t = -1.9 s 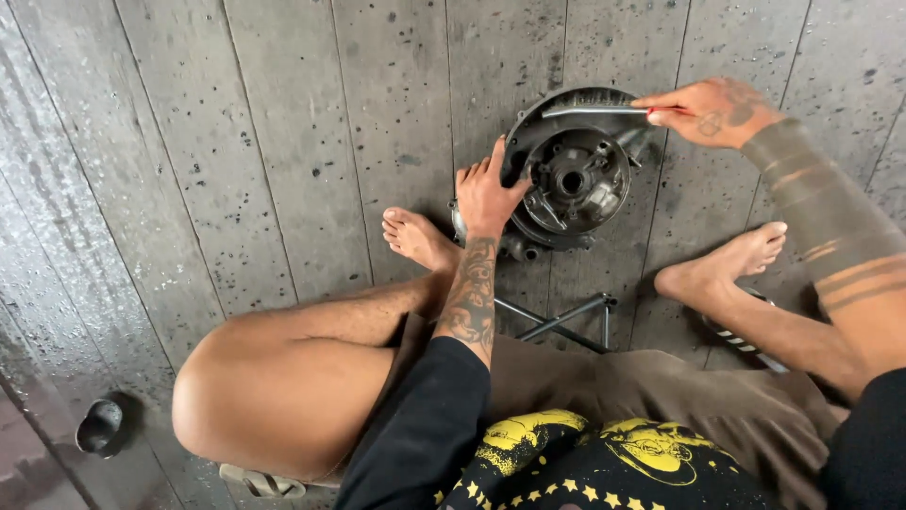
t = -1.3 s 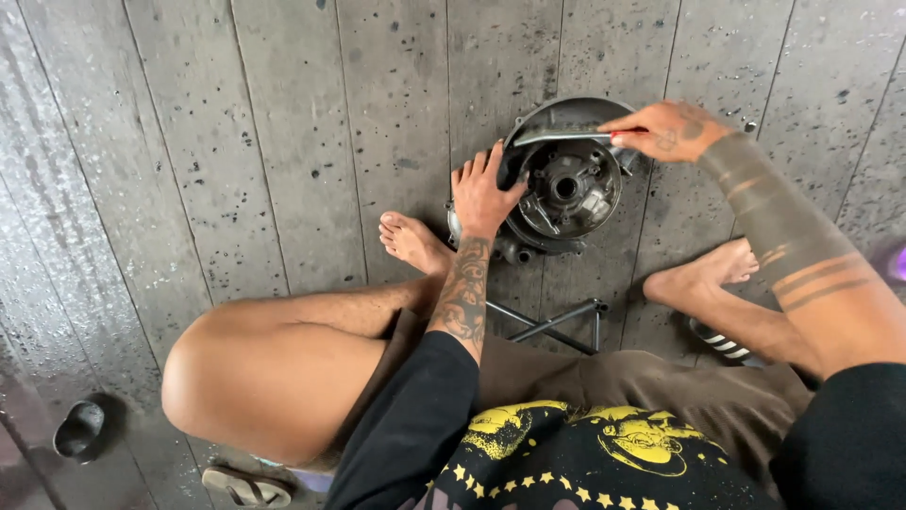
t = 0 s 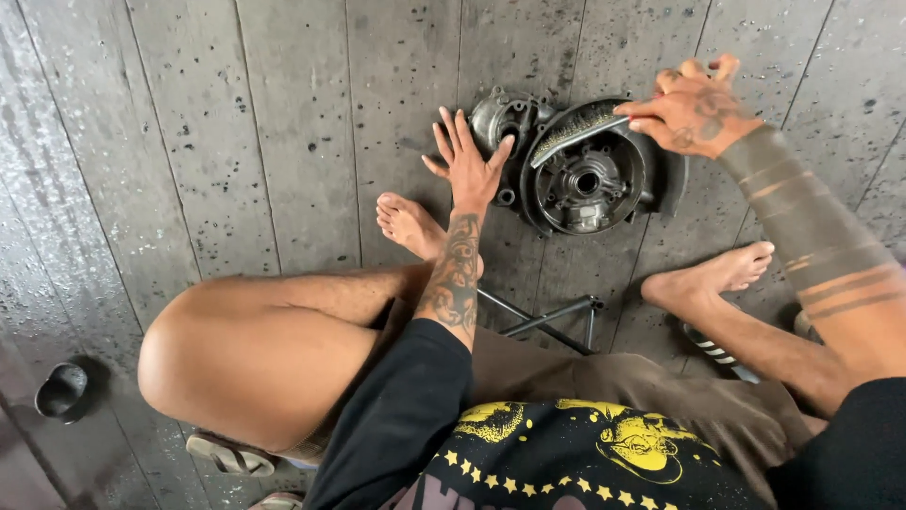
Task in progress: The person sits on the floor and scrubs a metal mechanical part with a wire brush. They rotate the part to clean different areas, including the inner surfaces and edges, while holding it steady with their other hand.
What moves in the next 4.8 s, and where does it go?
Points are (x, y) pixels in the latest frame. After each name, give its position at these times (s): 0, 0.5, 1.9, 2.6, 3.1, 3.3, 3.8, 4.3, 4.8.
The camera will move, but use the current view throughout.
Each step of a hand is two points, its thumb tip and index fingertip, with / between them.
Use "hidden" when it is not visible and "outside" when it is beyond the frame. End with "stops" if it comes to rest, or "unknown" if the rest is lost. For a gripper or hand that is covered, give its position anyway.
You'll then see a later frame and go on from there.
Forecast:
dark metal engine casing: (578, 170) (580, 166) (589, 154) (612, 138) (606, 140) (606, 138) (580, 136) (576, 145) (575, 150)
wire brush with red handle: (592, 130) (595, 106) (559, 140) (685, 112) (674, 179) (677, 187) (658, 196) (624, 220) (615, 122)
left hand: (512, 141)/(460, 113) (517, 135)/(463, 106) (554, 88)/(516, 21) (574, 47)/(530, 2) (594, 189)/(545, 187) (565, 192)/(534, 181) (529, 172)/(508, 157) (523, 128)/(521, 96) (576, 179)/(531, 136)
right hand: (634, 118)/(620, 107) (623, 96)/(624, 83) (583, 125)/(580, 109) (716, 134)/(715, 125) (681, 215)/(678, 219) (684, 224)/(683, 221) (670, 240)/(674, 227) (619, 265)/(637, 244) (645, 190)/(642, 144)

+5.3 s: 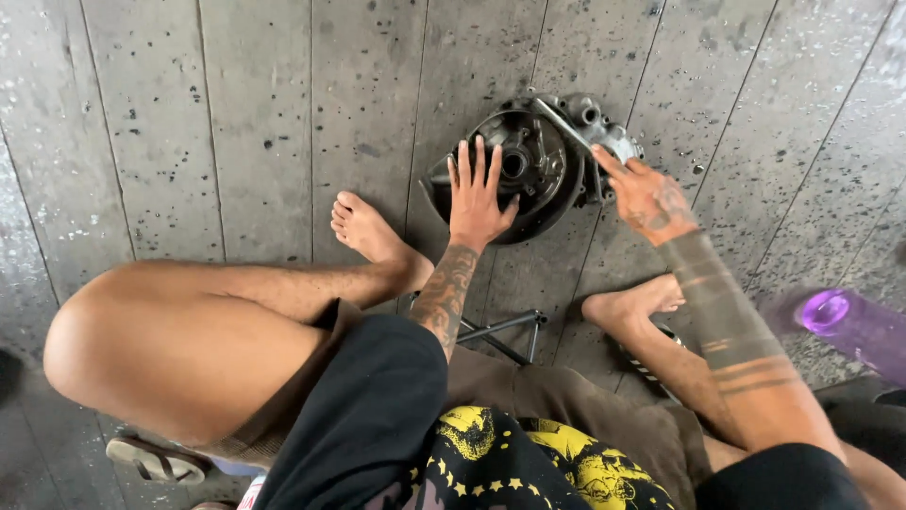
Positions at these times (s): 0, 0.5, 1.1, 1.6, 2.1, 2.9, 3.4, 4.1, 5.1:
dark metal engine casing: (528, 164) (530, 181) (524, 187) (526, 196) (525, 202) (530, 197) (535, 187) stops
wire brush with red handle: (575, 133) (594, 199) (578, 165) (596, 199) (586, 233) (584, 211) (589, 166) (602, 204) (598, 225)
left hand: (518, 194)/(495, 141) (512, 200)/(510, 155) (493, 162)/(457, 129) (503, 164)/(479, 124) (507, 166)/(489, 123) (504, 164)/(479, 131) stops
right hand: (610, 184)/(595, 144) (601, 242)/(615, 236) (601, 219)/(590, 188) (597, 254)/(608, 227) (583, 290)/(590, 252) (579, 273)/(589, 234) (588, 232)/(596, 193) (594, 256)/(600, 218) (596, 247)/(608, 215)

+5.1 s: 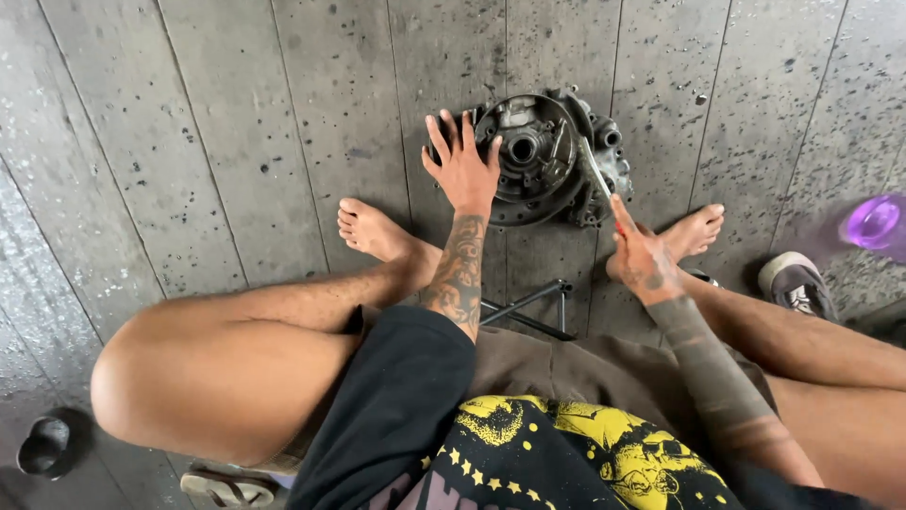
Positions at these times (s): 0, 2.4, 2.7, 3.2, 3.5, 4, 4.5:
wire brush with red handle: (600, 181) (606, 153) (586, 128) (587, 134) (606, 194) (613, 174) (604, 179)
left hand: (498, 136)/(463, 115) (509, 136)/(486, 101) stops
right hand: (602, 205)/(608, 169) (635, 206)/(625, 165) (607, 185)/(604, 145) (604, 203)/(602, 155) (622, 241)/(618, 201) (662, 220)/(608, 192) (621, 230)/(616, 186)

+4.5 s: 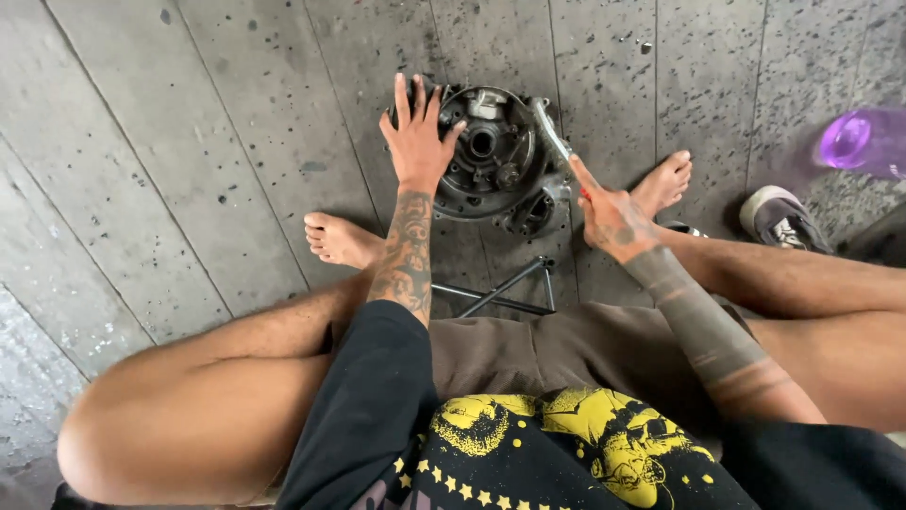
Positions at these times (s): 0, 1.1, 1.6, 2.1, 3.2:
dark metal engine casing: (490, 154) (490, 164) (488, 157) (485, 156) (474, 142)
wire brush with red handle: (561, 146) (502, 69) (493, 73) (522, 88) (695, 131)
left hand: (462, 122)/(432, 85) (467, 122)/(444, 81) (466, 125)/(443, 85) (465, 125)/(443, 82) (395, 116)/(358, 121)
right hand: (587, 194)/(573, 151) (539, 118)/(527, 73) (525, 132)/(514, 88) (549, 141)/(540, 94) (676, 190)/(699, 144)

